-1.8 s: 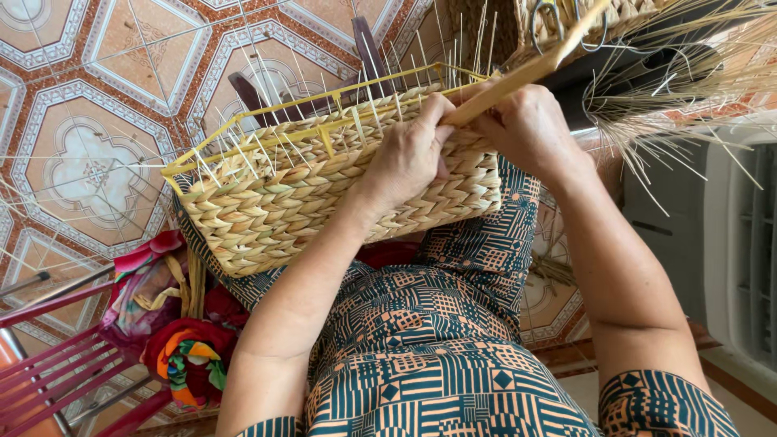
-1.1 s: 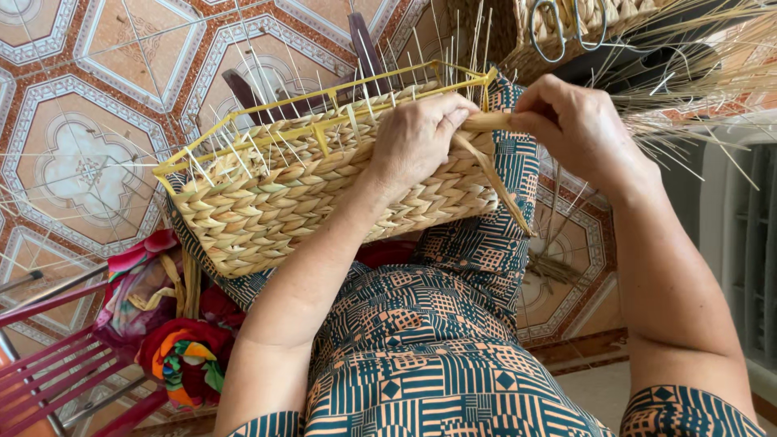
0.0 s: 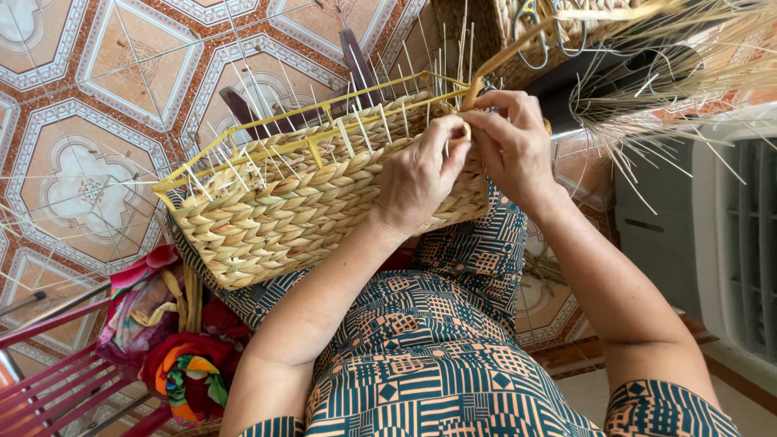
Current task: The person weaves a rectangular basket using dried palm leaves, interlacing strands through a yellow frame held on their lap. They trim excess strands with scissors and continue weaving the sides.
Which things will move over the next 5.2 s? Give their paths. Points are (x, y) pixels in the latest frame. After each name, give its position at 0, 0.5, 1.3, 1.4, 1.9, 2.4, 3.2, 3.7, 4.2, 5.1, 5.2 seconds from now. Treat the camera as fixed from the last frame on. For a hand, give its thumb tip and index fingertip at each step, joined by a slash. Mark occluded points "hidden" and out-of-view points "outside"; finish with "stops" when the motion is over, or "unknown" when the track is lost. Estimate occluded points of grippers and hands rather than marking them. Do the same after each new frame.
woven basket with yellow frame: (328, 188) (327, 189) (327, 187) (326, 186) (327, 186) (323, 185) (323, 183) (309, 171) (385, 142) (379, 168) (383, 163)
dried palm leaf strand: (492, 133) (483, 138) (505, 145) (512, 147) (487, 140) (489, 107) (521, 95) outside (505, 39) (437, 241) (440, 234)
dried palm leaf strand: (522, 42) (493, 50) (526, 115) (528, 121) (578, 102) (549, 106) (507, 114) (488, 41) (498, 181) (424, 272) (436, 273)
left hand: (466, 141)/(456, 128) (465, 107)/(466, 105) (451, 145)/(461, 132) (460, 133)/(474, 115) (455, 116)/(464, 103) (488, 102)/(472, 98) (480, 103)/(472, 96) (420, 33)/(415, 38) (204, 154)/(199, 135) (307, 209)/(296, 209) (307, 202)/(297, 203)
right hand: (475, 125)/(470, 113) (483, 78)/(495, 63) (604, 58)/(604, 47) (604, 52)/(598, 47) (495, 145)/(493, 130) (489, 93)/(487, 79) (526, 110)/(523, 107) (490, 130)/(494, 101) (525, 144)/(511, 93) (462, 199)/(457, 190) (415, 212)/(403, 205)

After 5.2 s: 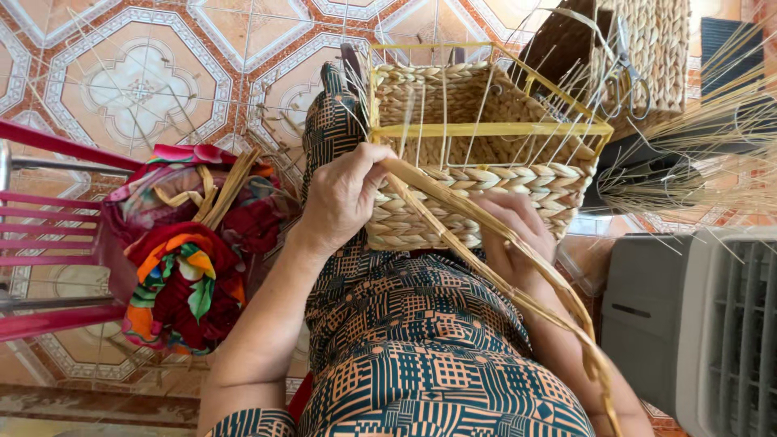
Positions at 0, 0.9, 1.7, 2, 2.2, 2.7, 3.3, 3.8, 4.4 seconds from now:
woven basket with yellow frame: (480, 152) (477, 151) (464, 155) (468, 150) (473, 145) (480, 141) (483, 141) (486, 140) (484, 151)
metal scissors: (622, 63) (622, 63) (620, 66) (633, 69) (702, 86) (485, 247) (461, 223) (475, 205) (766, 95)
dried palm leaf strand: (504, 233) (461, 188) (502, 214) (511, 195) (530, 165) (495, 72) (490, 50) (488, 52) (560, 230)
dried palm leaf strand: (486, 269) (455, 326) (431, 333) (445, 340) (451, 339) (457, 320) (456, 319) (458, 323) (460, 340)
left hand: (390, 163)/(387, 156) (396, 172)/(409, 161) (378, 188)/(379, 176) (383, 185)/(383, 174) (387, 177)/(385, 169) (393, 157)/(385, 150) (399, 158)/(389, 154) (399, 162)/(393, 156) (400, 181)/(407, 172)
right hand: (481, 210)/(477, 197) (465, 199)/(478, 164) (624, 66)/(633, 56) (636, 84)/(645, 62) (696, 82)/(706, 72) (509, 290)/(468, 245) (487, 254)/(437, 231) (510, 237)/(451, 215) (724, 109)/(720, 92)

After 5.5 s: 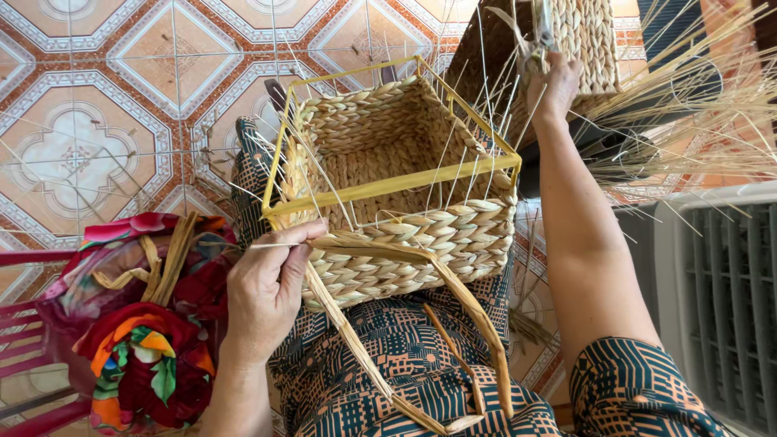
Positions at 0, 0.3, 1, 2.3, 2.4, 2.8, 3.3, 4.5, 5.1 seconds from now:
woven basket with yellow frame: (391, 188) (397, 186) (405, 181) (415, 180) (412, 182) (414, 181) (409, 186) stops
metal scissors: (543, 42) (536, 71) stops
dried palm leaf strand: (431, 259) (443, 253) (445, 239) (421, 300) (419, 296) (418, 291) hidden (441, 287) (408, 256)
dried palm leaf strand: (395, 398) (403, 401) (414, 373) (528, 291) (458, 218) (477, 222) (443, 220) (446, 231) (427, 228)
left hand: (308, 241)/(315, 226) (303, 234)/(308, 220) (326, 214)/(336, 200) (365, 207)/(357, 206) (369, 218)/(370, 213) (310, 211)/(305, 196) (383, 210)/(376, 210) (385, 243)/(389, 230) (363, 225)/(345, 207)
right hand: (536, 59)/(547, 36) (559, 33)/(562, 10) (462, 254)/(461, 245) (396, 243)/(388, 219) (435, 242)/(442, 198) (452, 235)/(462, 217) (456, 243)/(451, 229) (459, 240)/(470, 221) (430, 280)/(429, 262)

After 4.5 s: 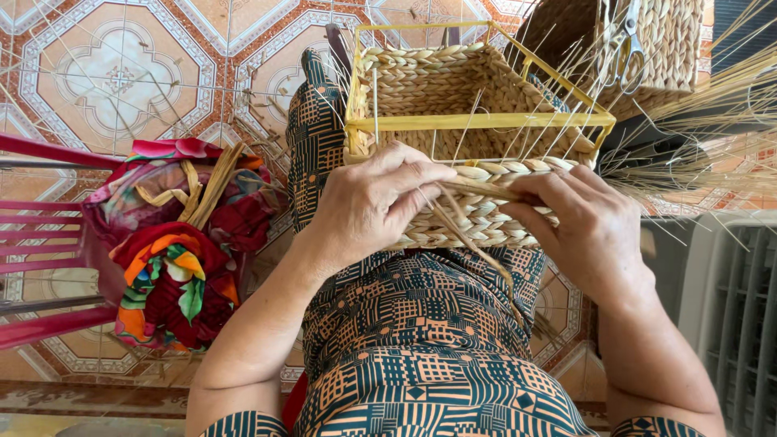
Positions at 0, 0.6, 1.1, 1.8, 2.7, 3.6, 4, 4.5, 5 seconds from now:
dried palm leaf strand: (480, 251) (447, 216) (541, 120) (496, 168) (455, 231) (483, 238) (471, 245) (484, 243) (479, 234)
dried palm leaf strand: (498, 192) (482, 184) (564, 206) (465, 239) (541, 186) hidden hidden (534, 216) (536, 218)
left hand: (433, 194)/(441, 179) (414, 171)/(399, 148) (428, 165)/(423, 159) (452, 169)/(456, 161) (444, 165)/(437, 160) (442, 215)/(455, 209) (449, 230)/(467, 216) (447, 221)/(459, 216) (447, 236)/(450, 227)
right hand: (506, 206)/(523, 187) (468, 243)/(472, 223) (476, 239)/(470, 221) (496, 190)/(515, 158) (468, 283)/(467, 253) (516, 206)/(511, 197) (491, 197)/(475, 185) (515, 52)/(496, 63) (463, 125)/(456, 125)

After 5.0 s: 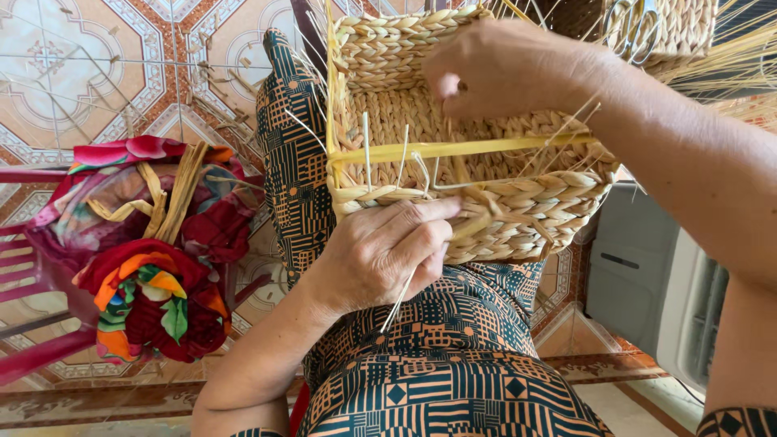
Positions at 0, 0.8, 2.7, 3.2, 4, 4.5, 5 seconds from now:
dried palm leaf strand: (467, 225) (466, 164) (483, 251) (582, 203) (608, 193) (628, 180) (643, 122)
dried palm leaf strand: (534, 226) (514, 279) (512, 258) (501, 256) (477, 267) (491, 261) (471, 230)
left hand: (436, 239)/(439, 234) (418, 209)/(406, 188) (460, 350)/(459, 331) (421, 212)/(440, 193) (432, 213)/(463, 185) (438, 191)/(468, 177) (470, 174)/(471, 165)
right hand: (447, 103)/(439, 102) (505, 148)/(505, 140) (658, 103)/(698, 25) (550, 197)/(533, 191) (488, 250)/(495, 234) (494, 229)/(472, 222) (504, 196)/(496, 171)

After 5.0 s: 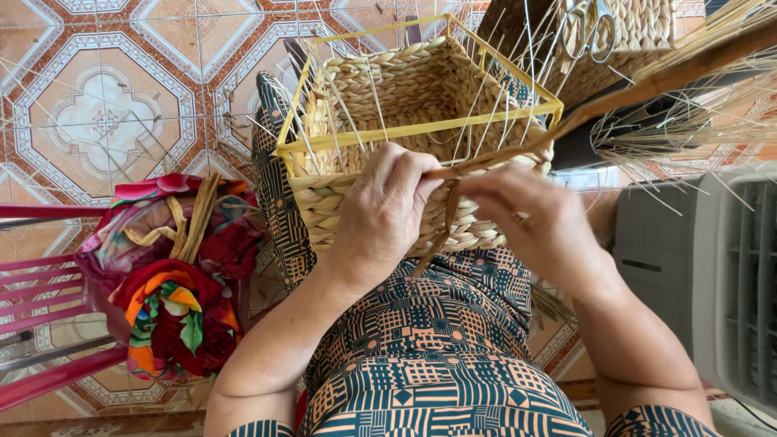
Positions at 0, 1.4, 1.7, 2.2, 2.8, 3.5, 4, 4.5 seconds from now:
dried palm leaf strand: (583, 112) (555, 174) (553, 174) (482, 195) (521, 175) (569, 161) (504, 173) (515, 172)
dried palm leaf strand: (444, 231) (458, 207) (550, 111) (532, 158) (487, 212) (573, 116) (564, 103) (534, 212)
left hand: (438, 179)/(433, 169) (449, 185)/(454, 163) (456, 167)/(451, 159) (465, 167)/(467, 156) (436, 176)/(431, 164) (481, 165)/(473, 156) (477, 159)/(480, 148) (481, 167)/(480, 147)
right hand: (476, 198)/(463, 175) (463, 217)/(472, 195) (507, 211)/(502, 184) (474, 193)/(477, 180) (526, 183)/(548, 173) (520, 202)/(525, 193) (498, 186)/(498, 173) (538, 171)/(550, 161)

